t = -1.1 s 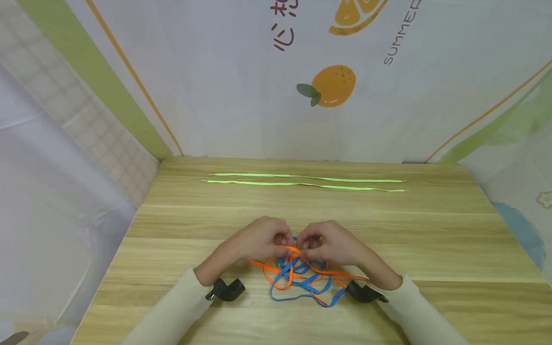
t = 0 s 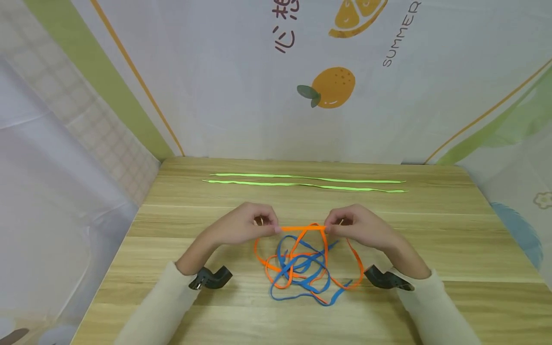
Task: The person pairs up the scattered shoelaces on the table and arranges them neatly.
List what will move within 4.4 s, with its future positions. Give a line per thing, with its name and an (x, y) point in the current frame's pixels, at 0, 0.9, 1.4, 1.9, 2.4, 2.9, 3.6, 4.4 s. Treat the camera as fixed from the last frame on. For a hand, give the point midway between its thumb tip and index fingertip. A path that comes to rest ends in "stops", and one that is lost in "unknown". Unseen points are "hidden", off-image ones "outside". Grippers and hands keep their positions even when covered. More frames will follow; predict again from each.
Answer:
orange shoelace: (304, 228) (305, 222) (302, 208) (301, 202) (300, 197) (302, 195) (302, 192) (307, 180)
left hand: (274, 233) (251, 237) (234, 214) (221, 206) (207, 200) (200, 197) (194, 189) (196, 179)
right hand: (323, 233) (345, 217) (355, 210) (366, 207) (381, 203) (395, 199) (405, 196) (415, 184)

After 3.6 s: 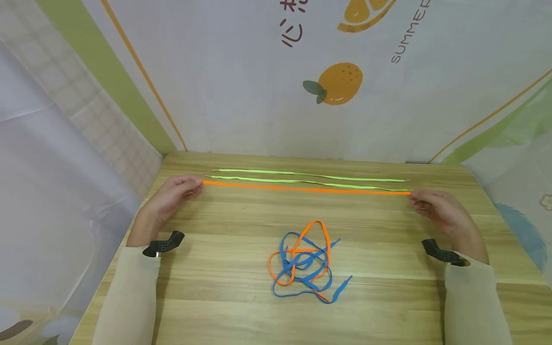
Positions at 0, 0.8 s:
orange shoelace: (306, 190) (311, 178)
right hand: (409, 196) (420, 184)

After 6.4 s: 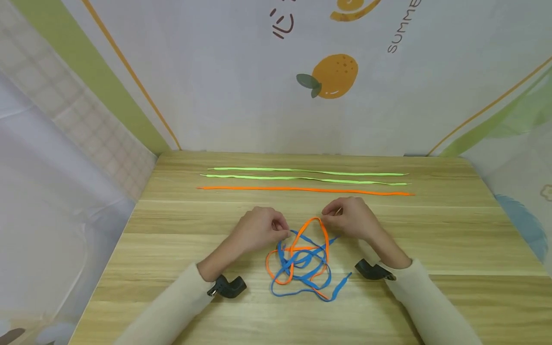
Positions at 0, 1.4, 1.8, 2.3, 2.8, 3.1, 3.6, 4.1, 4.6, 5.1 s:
orange shoelace: (302, 229) (304, 231) (306, 233) (301, 226) (298, 217) (300, 216) (301, 210) (305, 204) (306, 198) (306, 193)
left hand: (284, 234) (292, 244) (297, 244) (290, 235) (272, 220) (267, 216) (260, 210) (254, 208) (243, 205) (232, 198)
right hand: (320, 217) (311, 226) (308, 230) (313, 233) (327, 226) (334, 223) (344, 216) (360, 206) (372, 198) (378, 194)

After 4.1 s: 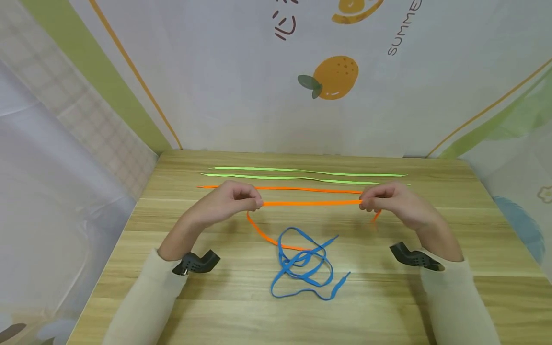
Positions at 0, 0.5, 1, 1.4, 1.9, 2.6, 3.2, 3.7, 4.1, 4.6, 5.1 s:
orange shoelace: (304, 204) (306, 198) (306, 192) (306, 187) (306, 185) (310, 184) (314, 183) (315, 182) (315, 190) (313, 180) (313, 183)
left hand: (255, 207) (243, 204) (233, 197) (226, 193) (221, 189) (220, 188) (215, 187) (206, 185) (200, 178) stops
right hand: (360, 205) (371, 198) (377, 194) (380, 191) (389, 187) (401, 184) (414, 184) (422, 184) stops

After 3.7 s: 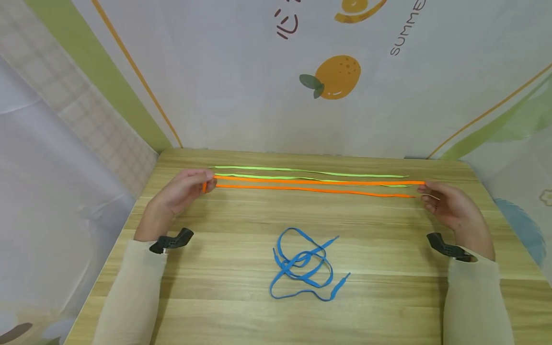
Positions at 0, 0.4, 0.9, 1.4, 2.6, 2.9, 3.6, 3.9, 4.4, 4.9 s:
orange shoelace: (316, 182) (316, 190) (314, 181) (313, 184) (313, 190) (313, 192) (312, 196) stops
left hand: (206, 184) (200, 178) (197, 175) (197, 177) (194, 183) (193, 184) (194, 190) stops
right hand: (424, 185) (425, 186) (426, 187) (424, 188) (427, 196) (430, 200) (429, 200) (427, 200) (423, 200) (421, 200)

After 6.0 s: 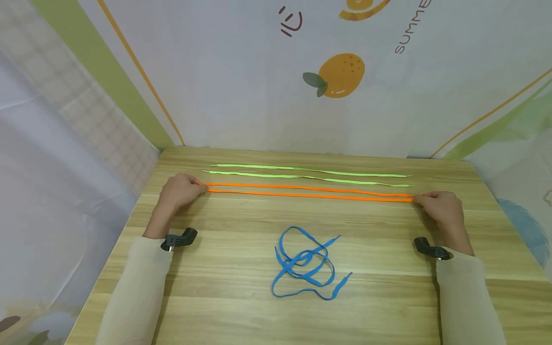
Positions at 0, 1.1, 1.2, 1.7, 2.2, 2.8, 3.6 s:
left hand: (200, 190) (198, 191) (198, 190) (194, 189) (191, 189) (190, 187) (213, 181)
right hand: (417, 198) (415, 200) (416, 199) (420, 199) (419, 200) (419, 200) (393, 191)

